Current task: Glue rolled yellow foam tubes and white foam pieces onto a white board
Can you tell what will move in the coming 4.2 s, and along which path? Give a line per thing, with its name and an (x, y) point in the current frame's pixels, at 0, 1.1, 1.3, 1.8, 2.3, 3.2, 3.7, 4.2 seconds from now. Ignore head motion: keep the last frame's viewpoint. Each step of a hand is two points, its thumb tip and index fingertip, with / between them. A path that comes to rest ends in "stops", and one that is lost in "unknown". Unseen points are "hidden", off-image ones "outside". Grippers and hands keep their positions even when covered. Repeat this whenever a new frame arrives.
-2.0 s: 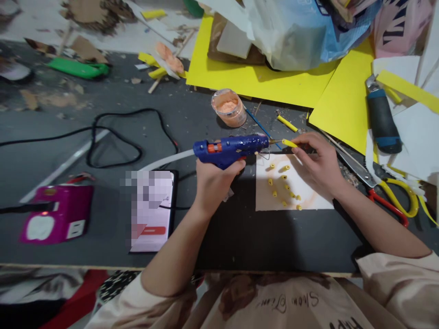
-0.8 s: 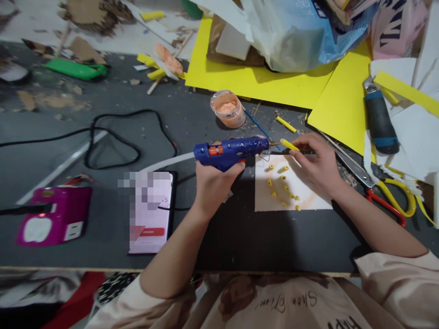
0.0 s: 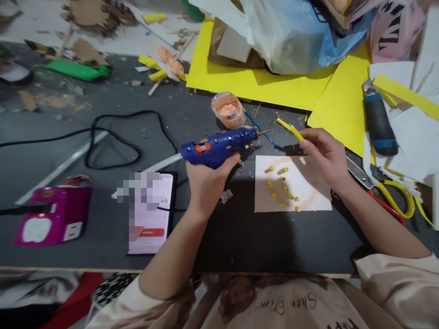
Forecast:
blue hot glue gun: (217, 147) (204, 145) (204, 145) (204, 145) (206, 145) (209, 145) (219, 146) (222, 146)
rolled yellow foam tube: (296, 134) (281, 153) (281, 155) (280, 157) (279, 158) stops
rolled yellow foam tube: (284, 124) (284, 124) (284, 124) (284, 124) (284, 124) (284, 124) (288, 128) (284, 138)
left hand: (237, 152)/(225, 154) (227, 150)/(217, 154) (228, 149)/(217, 155) (228, 149)/(218, 155) (229, 150)/(218, 155) (231, 149)/(218, 154) (236, 151)/(224, 151) (240, 151)/(227, 153)
right hand: (299, 141)/(295, 139) (288, 151)/(283, 155) (288, 152)/(283, 157) (286, 155)/(281, 160) (285, 157)/(277, 161) (292, 139)/(280, 127) (296, 139)/(287, 141) (290, 137)/(284, 142)

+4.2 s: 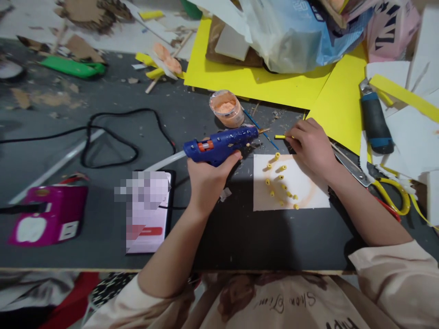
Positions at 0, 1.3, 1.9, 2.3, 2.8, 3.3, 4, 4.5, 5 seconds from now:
rolled yellow foam tube: (282, 137) (282, 140) (283, 139) (283, 138) (306, 139) (295, 157) (293, 158) stops
left hand: (239, 150)/(226, 152) (240, 157)/(226, 163) (238, 157)/(226, 164) (239, 156)/(226, 162) (238, 153)/(224, 155) stops
right hand: (288, 137)/(282, 141) (282, 142)/(279, 143) (284, 142)/(279, 143) (285, 140)/(278, 142) (303, 139)/(300, 142) (297, 159)/(292, 162) (296, 159)/(291, 160) (297, 157)/(293, 162) (296, 157)/(292, 164)

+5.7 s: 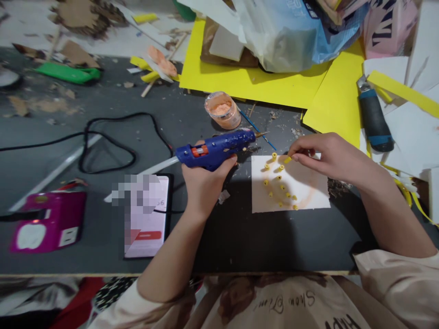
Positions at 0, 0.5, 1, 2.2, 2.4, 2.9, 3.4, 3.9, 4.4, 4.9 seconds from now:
blue hot glue gun: (215, 148) (215, 148) (215, 148) (216, 148) (216, 148) (215, 148) (209, 148) (190, 145) (193, 145) (182, 133)
left hand: (234, 155)/(220, 157) (233, 155)/(221, 155) (233, 155)/(221, 156) (234, 155)/(222, 156) (234, 155)/(222, 156) (234, 155)/(221, 155) (229, 152)/(216, 155) (213, 149)/(209, 157) (224, 154)/(211, 149) (196, 150)/(180, 136)
right hand: (294, 157)/(290, 162) (295, 157)/(285, 157) (290, 158)/(285, 164) (288, 159)/(285, 166) (289, 159)/(284, 165) (289, 155)/(290, 164) (283, 157)/(271, 136) (272, 195)/(260, 145) (287, 172)/(282, 101) (339, 179)/(337, 145)

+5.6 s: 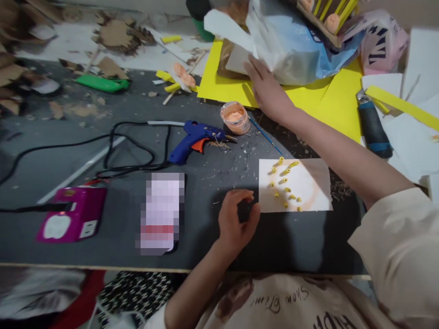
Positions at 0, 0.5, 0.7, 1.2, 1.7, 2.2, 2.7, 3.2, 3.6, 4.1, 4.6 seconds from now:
rolled yellow foam tube: (279, 162) (279, 162) (279, 162) (279, 150) (277, 130) (273, 132) (269, 122) (273, 116) stops
rolled yellow foam tube: (294, 164) (294, 164) (294, 164) (292, 154) (288, 135) (285, 136) (282, 126) (285, 120) stops
white board with orange ring: (295, 186) (295, 186) (295, 186) (294, 175) (288, 157) (285, 158) (283, 148) (286, 142) stops
white foam strip: (239, 60) (235, 48) (232, 31) (317, 165) (357, 230) (308, 223) (308, 222) (308, 222) (306, 224) (289, 189) (288, 187)
left hand: (254, 202)/(253, 195) (265, 202)/(262, 193) (276, 213)/(267, 189) (271, 198)/(264, 177) (264, 180)/(253, 154) (260, 181)/(251, 158) (257, 173)/(252, 152) (262, 173)/(255, 150) (260, 178)/(260, 157) (271, 196)/(277, 180) (293, 216)/(292, 189)
right hand: (252, 89)/(238, 66) (246, 55)/(246, 53) (255, 31)/(247, 15) unknown

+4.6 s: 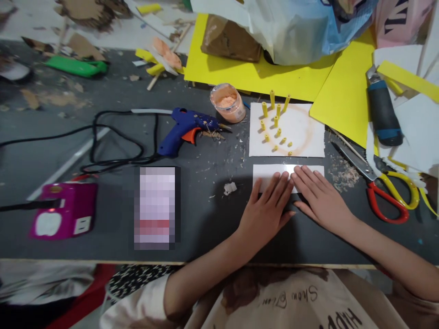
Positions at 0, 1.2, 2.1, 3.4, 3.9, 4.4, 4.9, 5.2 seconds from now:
rolled yellow foam tube: (272, 99) (272, 99) (272, 99) (274, 102) (274, 100) (274, 101) (273, 101) (278, 123)
rolled yellow foam tube: (286, 103) (286, 103) (286, 103) (287, 104) (287, 104) (287, 104) (287, 104) (290, 130)
white board with orange ring: (287, 130) (287, 130) (287, 130) (288, 130) (287, 130) (287, 130) (287, 130) (288, 152)
left hand: (294, 208)/(293, 181) (286, 199)/(292, 184) (285, 199)/(291, 186) (262, 170)/(258, 150) (260, 169)/(258, 150) (260, 169)/(259, 150) (260, 169)/(258, 151) (254, 169)/(253, 165)
right hand: (295, 200)/(289, 173) (314, 175)/(312, 155) (345, 147)/(343, 132) (307, 100)/(301, 105) (272, 88)/(276, 94) (269, 87)/(277, 97) (277, 55)/(283, 93) (280, 88)/(285, 114)

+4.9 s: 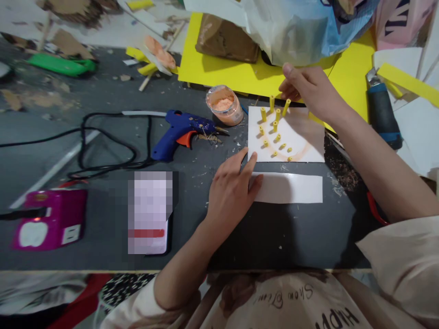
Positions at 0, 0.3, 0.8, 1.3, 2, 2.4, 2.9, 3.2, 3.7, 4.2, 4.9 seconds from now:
rolled yellow foam tube: (272, 104) (276, 126) (276, 131) (276, 131) (275, 131) (270, 119) stops
rolled yellow foam tube: (286, 108) (289, 133) (289, 136) (289, 136) (288, 136) (284, 123) stops
white board with orange ring: (286, 134) (287, 156) (288, 159) (288, 159) (287, 159) (283, 149) stops
white foam strip: (287, 188) (287, 188) (287, 188) (287, 188) (287, 188) (287, 188) (284, 203) (283, 198) (279, 188) (282, 195) (281, 198)
thin blue paintbrush: (244, 111) (244, 111) (249, 116) (248, 102) (264, 107) stops
blue and black utility knife: (383, 113) (383, 113) (383, 113) (383, 113) (383, 113) (383, 113) (381, 108) (386, 116) (367, 193) (345, 196) (281, 203)
left hand: (258, 174)/(257, 155) (252, 173)/(252, 169) (248, 175)/(250, 174) (248, 174)/(250, 174) (245, 176)/(250, 172) (240, 173)/(247, 165) (282, 231)/(294, 212) (279, 217)/(292, 198) (275, 206)/(284, 185) (281, 226)/(291, 207) (284, 238)/(286, 217)
right hand: (276, 57)/(282, 96) (279, 91)/(284, 117) (255, 124)/(262, 119) (257, 103)/(253, 105) (316, 198)/(318, 176) (315, 184)/(310, 161) (364, 135)/(386, 109) (381, 135)/(401, 106) (372, 189)/(354, 197) (342, 202)/(338, 190) (290, 208)/(291, 196)

